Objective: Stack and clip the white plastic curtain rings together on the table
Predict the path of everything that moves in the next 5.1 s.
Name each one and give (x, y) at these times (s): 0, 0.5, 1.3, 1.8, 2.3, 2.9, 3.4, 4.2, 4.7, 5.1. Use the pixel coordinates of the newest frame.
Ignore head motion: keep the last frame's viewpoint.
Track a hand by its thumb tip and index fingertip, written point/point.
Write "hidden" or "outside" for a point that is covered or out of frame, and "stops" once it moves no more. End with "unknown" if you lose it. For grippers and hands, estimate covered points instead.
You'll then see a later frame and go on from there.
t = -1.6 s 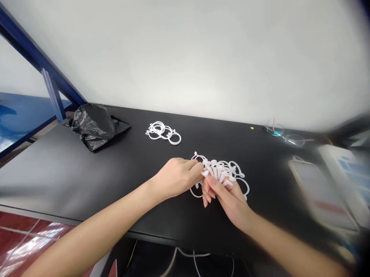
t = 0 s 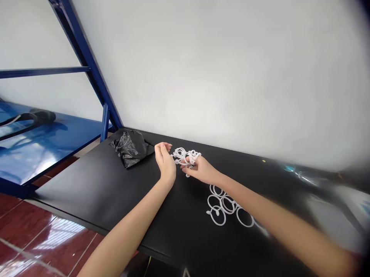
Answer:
bunch of white curtain rings: (191, 158) (184, 154) (176, 168) stops
stack of white curtain rings: (225, 205) (225, 205) (225, 205) (225, 205) (224, 203) (226, 198) (234, 211) (228, 213) (230, 212) (219, 209)
left hand: (161, 144)/(167, 146) (159, 143)/(164, 144) (207, 167)/(205, 168) (214, 209)/(221, 202) (208, 203)/(218, 200) (213, 195)/(218, 200) (231, 204)/(229, 206) (236, 210)/(235, 202) (233, 205)/(235, 205) (232, 199)/(229, 196)
right hand: (183, 169)/(180, 166) (180, 167)/(181, 164) (240, 192)/(235, 184) (248, 214)/(245, 201) (248, 211)/(241, 205) (251, 195)/(249, 193) (242, 203)/(239, 200) (236, 206)/(229, 197) (235, 204)/(236, 205) (240, 198)/(240, 199)

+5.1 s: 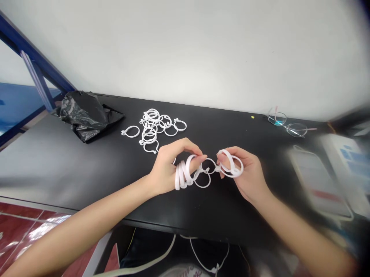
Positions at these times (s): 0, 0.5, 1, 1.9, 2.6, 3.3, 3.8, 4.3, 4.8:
stack of white curtain rings: (186, 174) (202, 181) (200, 181) (165, 146) (176, 164) (195, 176) (203, 171) (202, 172) (201, 184)
left hand: (206, 160)/(202, 157) (213, 175)/(215, 168) (211, 171)/(211, 164) (183, 137)/(183, 132) (197, 144)/(203, 142) (215, 175)/(222, 157) (200, 165)/(210, 152) (211, 176)/(217, 171) (208, 186)/(221, 174)
right hand: (217, 158)/(218, 159) (205, 178)/(209, 171) (208, 174)/(207, 166) (186, 184)/(176, 176) (203, 176)/(202, 161) (190, 192)/(200, 165) (196, 186)/(203, 159) (205, 187)/(202, 180) (203, 179)/(199, 199)

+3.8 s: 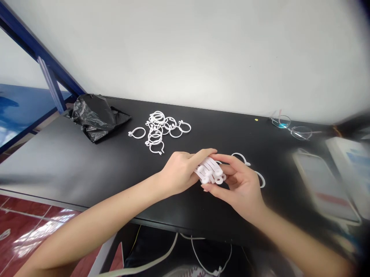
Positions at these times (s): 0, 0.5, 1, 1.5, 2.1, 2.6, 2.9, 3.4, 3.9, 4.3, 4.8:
stack of white curtain rings: (210, 172) (209, 173) (208, 185) (211, 176) (211, 180) (210, 179) (210, 180) (207, 183) (205, 178) (206, 182) (210, 181)
left hand: (205, 167)/(215, 154) (216, 177)/(222, 173) (214, 187)/(226, 176) (210, 178)/(218, 166) (208, 184)/(211, 169) (206, 180)/(207, 173) (206, 181)/(210, 174) (204, 175)/(220, 161) (204, 170)/(203, 171) (205, 172)/(203, 176) (213, 179)/(216, 176)
right hand: (202, 187)/(209, 161) (211, 188)/(209, 181) (209, 180)/(205, 199) (200, 192)/(204, 191) (197, 201)/(203, 195) (201, 184)/(206, 197) (201, 179)/(199, 198) (212, 172)/(213, 189) (209, 174)/(212, 190) (212, 181)/(221, 207) (221, 183)/(226, 211)

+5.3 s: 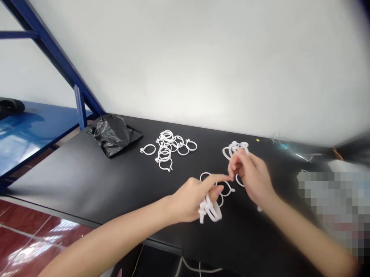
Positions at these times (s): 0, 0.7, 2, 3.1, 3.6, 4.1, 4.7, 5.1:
stack of white curtain rings: (210, 209) (206, 197) (215, 184) (216, 193) (221, 197) (219, 207) (220, 204) (219, 200)
left hand: (220, 189)/(227, 179) (215, 177)/(223, 176) (209, 180)/(219, 173) (213, 188)/(214, 190) (216, 193)/(225, 194) (216, 195)/(226, 189) (217, 196)/(227, 187) (212, 193)/(224, 183)
right hand: (234, 149)/(233, 164) (197, 157)/(192, 156) (208, 194)/(208, 194) (212, 199)/(209, 221) (221, 205)/(224, 235) (206, 212)/(216, 243) (215, 210)/(212, 236) (210, 207)/(203, 226)

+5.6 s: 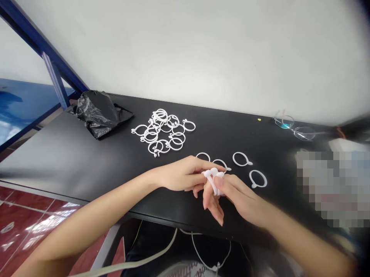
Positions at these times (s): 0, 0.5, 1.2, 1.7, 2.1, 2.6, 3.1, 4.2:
stack of white curtain rings: (214, 180) (211, 183) (211, 179) (230, 159) (180, 110) (172, 114) (170, 133) hidden
small stack of white curtain rings: hidden hidden hidden hidden hidden hidden (218, 170) (207, 165)
left hand: (214, 179)/(231, 175) (214, 178)/(209, 184) (218, 175)/(210, 190) (220, 160)/(213, 173) (224, 175)/(218, 182) (220, 173)/(218, 179) (217, 168)/(216, 172) (202, 160)/(209, 164)
right hand: (212, 175)/(206, 209) (205, 176)/(200, 214) (213, 196)/(224, 223) (226, 162)/(224, 196) (173, 116)/(176, 129) (163, 123)/(172, 130) (202, 118)/(199, 123) unknown

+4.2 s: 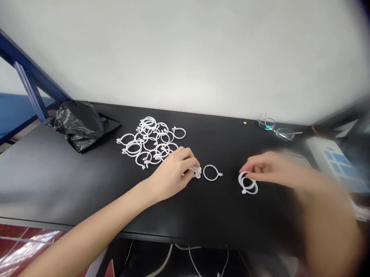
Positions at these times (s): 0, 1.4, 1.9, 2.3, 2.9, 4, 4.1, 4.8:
small stack of white curtain rings: (197, 172) (206, 176) (202, 183) (202, 181) (199, 180) (191, 179) (195, 177) (203, 183)
left hand: (191, 167)/(199, 171) (203, 167)/(202, 163) (208, 181)/(207, 169) (207, 179)/(207, 170) (207, 179)/(210, 171) (206, 166)/(219, 155) (212, 172)/(221, 161) (202, 181)/(214, 178)

